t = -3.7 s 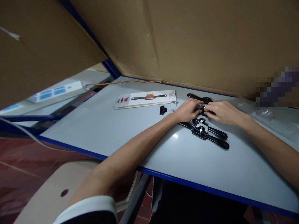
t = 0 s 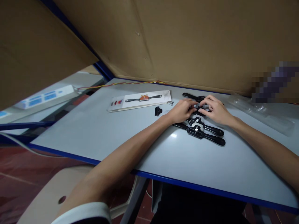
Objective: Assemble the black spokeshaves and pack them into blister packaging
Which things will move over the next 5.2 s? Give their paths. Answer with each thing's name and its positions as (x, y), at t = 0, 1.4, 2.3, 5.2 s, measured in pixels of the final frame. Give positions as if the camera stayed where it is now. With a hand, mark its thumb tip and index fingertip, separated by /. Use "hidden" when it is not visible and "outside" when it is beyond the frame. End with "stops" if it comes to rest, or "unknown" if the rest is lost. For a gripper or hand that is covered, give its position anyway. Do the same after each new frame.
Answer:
small black cap plate: (158, 111) (158, 111) hidden (196, 82)
left hand: (195, 109)/(199, 106) (194, 110)/(196, 107) (165, 119)/(162, 112) unknown
right hand: (200, 110)/(200, 107) (203, 103)/(210, 110) (170, 105)/(170, 106) (196, 88)/(193, 83)

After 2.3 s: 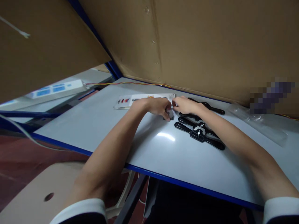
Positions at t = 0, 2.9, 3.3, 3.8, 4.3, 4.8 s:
small black cap plate: hidden (200, 89) (202, 101) (204, 105) hidden hidden
small silver thumb screw: (173, 105) hidden (211, 117) (210, 108) (208, 98) (207, 102)
right hand: (174, 108)/(173, 109) (200, 95)/(198, 90) (204, 103)/(202, 101) (213, 117)/(211, 114) (209, 101)/(210, 102) (210, 102)/(208, 103)

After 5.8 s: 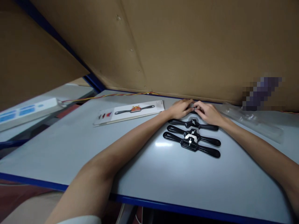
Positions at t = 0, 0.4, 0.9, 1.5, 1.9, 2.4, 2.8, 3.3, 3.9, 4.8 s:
right hand: (196, 110)/(193, 109) (194, 111)/(195, 110) (195, 110)/(199, 112) (196, 110)/(198, 111) (198, 111)/(193, 111) (197, 110)/(193, 106) (195, 110)/(197, 110) (196, 111)/(199, 112) (195, 111)/(197, 110) (195, 110)/(197, 109)

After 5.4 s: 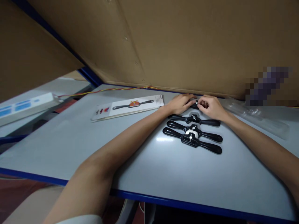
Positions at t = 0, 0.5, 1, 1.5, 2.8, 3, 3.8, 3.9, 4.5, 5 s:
clear plastic blister shell: (256, 116) (256, 116) (256, 116) (256, 116) (256, 116) (256, 116) (256, 116) (256, 116) (255, 114) (211, 93)
left hand: (195, 101)/(197, 99) (195, 102)/(197, 99) (195, 102)/(197, 99) (195, 103)/(197, 99) (195, 102)/(197, 100) (197, 104)/(196, 100) (195, 102)/(195, 102) (195, 102)/(195, 103) (195, 106)/(196, 100) (180, 101)/(182, 102)
right hand: (198, 106)/(200, 106) (198, 104)/(200, 106) (199, 105)/(199, 106) (199, 105)/(199, 105) (199, 106)/(200, 106) (197, 105)/(197, 103) (198, 105)/(198, 107) (198, 105)/(198, 108) (242, 116)/(239, 104) (207, 104)/(211, 88)

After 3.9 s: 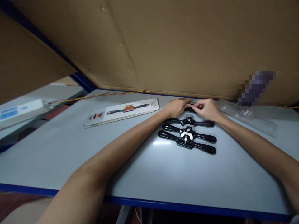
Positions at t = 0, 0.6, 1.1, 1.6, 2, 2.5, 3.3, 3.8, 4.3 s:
black spokeshave: (190, 109) (193, 109) (191, 106) (193, 92) (193, 103) stops
clear plastic blister shell: (247, 116) (247, 114) (203, 95) (191, 91) (190, 102) (188, 106) stops
printed white and yellow backing card: (125, 110) (125, 110) (125, 110) (125, 110) (128, 108) (129, 102) (136, 106) (137, 106) (136, 103)
left hand: (190, 104)/(190, 105) (190, 108)/(191, 103) (175, 104)/(177, 104) (153, 81)/(151, 83) (148, 107)/(142, 99) (148, 98)/(142, 93) (157, 104)/(151, 100) stops
right hand: (193, 107)/(193, 110) (235, 117)/(232, 104) (202, 106)/(204, 90) (194, 100)/(189, 95) (188, 105)/(193, 106) (187, 101)/(185, 101) (190, 97)/(188, 99) stops

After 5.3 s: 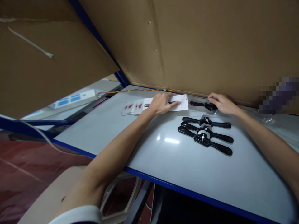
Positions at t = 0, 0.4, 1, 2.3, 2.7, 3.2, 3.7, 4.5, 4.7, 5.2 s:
black spokeshave: (210, 106) (208, 108) (203, 106) (213, 103) (211, 103) (209, 102) stops
black spokeshave: (206, 121) (206, 121) (206, 121) (206, 121) (206, 121) (206, 121) (205, 122) (208, 116) (207, 110) (213, 114)
clear plastic blister shell: (209, 107) (208, 108) (203, 108) (213, 106) (199, 106) (209, 102) stops
clear plastic blister shell: (268, 121) (268, 121) (268, 121) hidden hidden hidden (287, 131) (228, 104) (205, 106) (214, 116)
printed white and yellow backing card: (162, 104) (165, 106) (172, 104) (186, 101) (196, 105) (208, 105) stops
printed white backing card: (145, 105) (145, 105) (145, 105) (145, 105) (145, 105) (145, 105) (145, 105) (145, 105) (145, 105) (153, 97)
left hand: (179, 102)/(172, 100) (183, 106)/(177, 103) (192, 106)/(181, 101) (174, 97)/(169, 94) (172, 87)/(174, 90) (186, 111)/(188, 107) (193, 125)/(193, 122) (193, 112)/(196, 114) (196, 104)/(193, 104) (167, 103)/(163, 94)
right hand: (209, 99)/(207, 102) (207, 101)/(205, 103) (196, 106)/(194, 103) (214, 101)/(212, 102) (208, 106)/(208, 107) (225, 110)/(219, 102) (293, 137)/(298, 128) (232, 114)/(231, 102) (209, 116)/(204, 104) (216, 115)/(211, 110)

